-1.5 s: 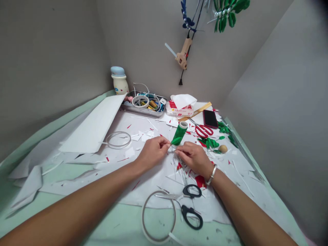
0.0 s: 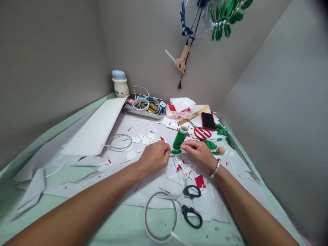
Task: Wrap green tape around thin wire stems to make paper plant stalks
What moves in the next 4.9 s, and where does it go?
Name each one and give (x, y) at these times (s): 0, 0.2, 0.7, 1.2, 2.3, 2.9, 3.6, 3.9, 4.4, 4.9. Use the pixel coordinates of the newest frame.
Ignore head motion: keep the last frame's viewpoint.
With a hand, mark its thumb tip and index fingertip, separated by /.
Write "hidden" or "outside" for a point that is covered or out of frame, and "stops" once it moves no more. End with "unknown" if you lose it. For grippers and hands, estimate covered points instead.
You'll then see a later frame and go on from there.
green thread spool: (180, 137) (180, 137) (167, 129) (162, 130) (213, 110) (186, 128) stops
green leaf on wire stem: (176, 152) (175, 151) (172, 146) (168, 133) (156, 121) (164, 127) (167, 132) (170, 140) (179, 145) (172, 149)
left hand: (167, 152)/(170, 155) (166, 153)/(169, 155) (163, 149)/(165, 151) (163, 138)/(163, 139) (153, 130)/(153, 131) (159, 133)/(159, 135) (161, 138)/(162, 139) (162, 142)/(165, 143) (170, 144)/(173, 147) (164, 148)/(168, 150)
right hand: (182, 147)/(181, 149) (180, 147)/(180, 150) (183, 134)/(180, 139) (226, 106)/(220, 109) (203, 119)/(204, 117) (189, 135)/(194, 122) (165, 151)/(162, 150) (171, 148)/(167, 147) (176, 141)/(173, 144) (174, 148)/(170, 148)

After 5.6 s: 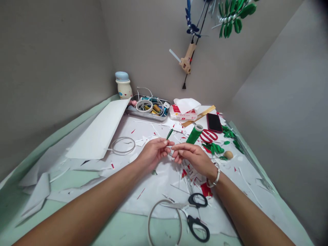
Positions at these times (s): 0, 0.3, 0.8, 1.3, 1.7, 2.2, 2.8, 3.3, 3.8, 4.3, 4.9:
green leaf on wire stem: (170, 134) (172, 137) (175, 140) (175, 139) (173, 136) (160, 124) (175, 137) (177, 139) (176, 139) (177, 140) (178, 141)
left hand: (170, 143)/(171, 144) (173, 147)/(172, 150) (174, 149)/(174, 150) (173, 148)/(172, 148) (172, 144)/(171, 146) (163, 135)/(162, 135) (174, 145)/(170, 145) (176, 148)/(172, 148) stops
right hand: (179, 152)/(170, 150) (175, 152)/(170, 151) (181, 151)/(181, 153) (191, 138)/(188, 144) (190, 139)/(186, 135) (177, 152)/(175, 149) (180, 153)/(172, 153) (182, 150)/(180, 151) (184, 155)/(186, 159) (180, 155)/(174, 153) (186, 153)/(189, 157)

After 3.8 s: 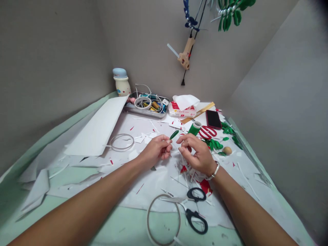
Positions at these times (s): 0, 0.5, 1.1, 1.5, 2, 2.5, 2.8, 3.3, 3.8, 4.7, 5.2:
green leaf on wire stem: (174, 135) (175, 136) (177, 137) (173, 133) (179, 139) (172, 132) (168, 129) (159, 123) (153, 120) (174, 132) (169, 129)
left hand: (174, 142)/(169, 143) (174, 143)/(171, 144) (175, 144)/(171, 144) (172, 140)/(169, 140) (172, 143)/(173, 144) (169, 139)/(168, 141) (168, 137)/(166, 139) (160, 131)/(160, 133) (154, 128)/(154, 128) (170, 139)/(170, 139) (165, 135)/(165, 136)
right hand: (182, 150)/(184, 154) (178, 150)/(172, 149) (184, 148)/(187, 152) (184, 141)/(180, 134) (174, 144)/(171, 136) (173, 147)/(170, 147) (175, 146)/(172, 148) (179, 148)/(172, 139) (187, 144)/(181, 141) (175, 142)/(174, 146) (176, 141)/(177, 147)

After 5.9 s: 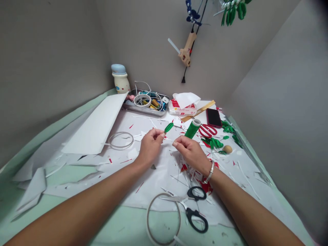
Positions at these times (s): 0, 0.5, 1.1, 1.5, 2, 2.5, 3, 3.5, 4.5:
green leaf on wire stem: (169, 128) (178, 140) (181, 144) (181, 145) (183, 143) (183, 145) (187, 140) (181, 148) (186, 144)
left hand: (165, 134)/(164, 135) (170, 141)/(173, 142) (172, 146)/(174, 147) (173, 146)/(174, 149) (177, 147)/(176, 147) (174, 145)/(175, 145) (176, 143)/(176, 143) (172, 142)/(174, 142) (174, 141)/(173, 142)
right hand: (175, 143)/(175, 149) (179, 145)/(175, 137) (179, 147)/(177, 146) (178, 147)/(177, 147) (180, 144)/(177, 145) (180, 146)/(178, 146) (183, 140)/(180, 140) (178, 149)/(175, 150) (182, 145)/(178, 146)

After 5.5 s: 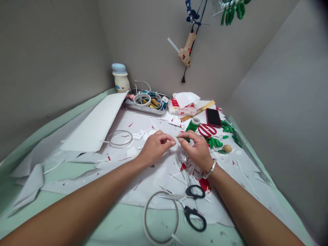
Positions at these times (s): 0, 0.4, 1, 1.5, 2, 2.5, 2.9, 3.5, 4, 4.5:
green leaf on wire stem: (185, 139) (181, 146) (181, 141) (183, 139) (181, 143) (183, 140) (181, 141) (184, 140) (180, 145) (184, 139)
right hand: (181, 140)/(177, 140) (179, 146)/(175, 146) (179, 142)/(175, 141) (180, 140)/(175, 139) (178, 144)/(175, 144) (178, 140)/(174, 140) (179, 141)/(174, 140) (179, 138)/(175, 139) (178, 146)/(173, 146) (181, 138)/(176, 137)

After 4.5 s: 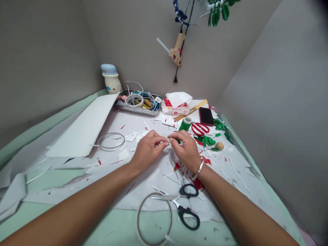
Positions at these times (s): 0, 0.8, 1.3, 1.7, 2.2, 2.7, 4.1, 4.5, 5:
green leaf on wire stem: (176, 140) (177, 139) (175, 144) (175, 143) (177, 141) (175, 146) (176, 147) (175, 143) (176, 141)
left hand: (168, 143)/(169, 142) (168, 143)/(170, 144) (161, 138)/(162, 138) (167, 144)/(169, 144) (165, 142)/(166, 141) (161, 137)/(162, 138) (162, 138)/(163, 139) (166, 144)/(169, 145) (164, 141)/(164, 142)
right hand: (173, 139)/(168, 139) (173, 139)/(168, 138) (171, 145)/(166, 146) (172, 143)/(167, 142) (173, 141)/(168, 140) (172, 146)/(166, 147) (171, 146)/(165, 147) (171, 143)/(165, 143) (173, 141)/(167, 141)

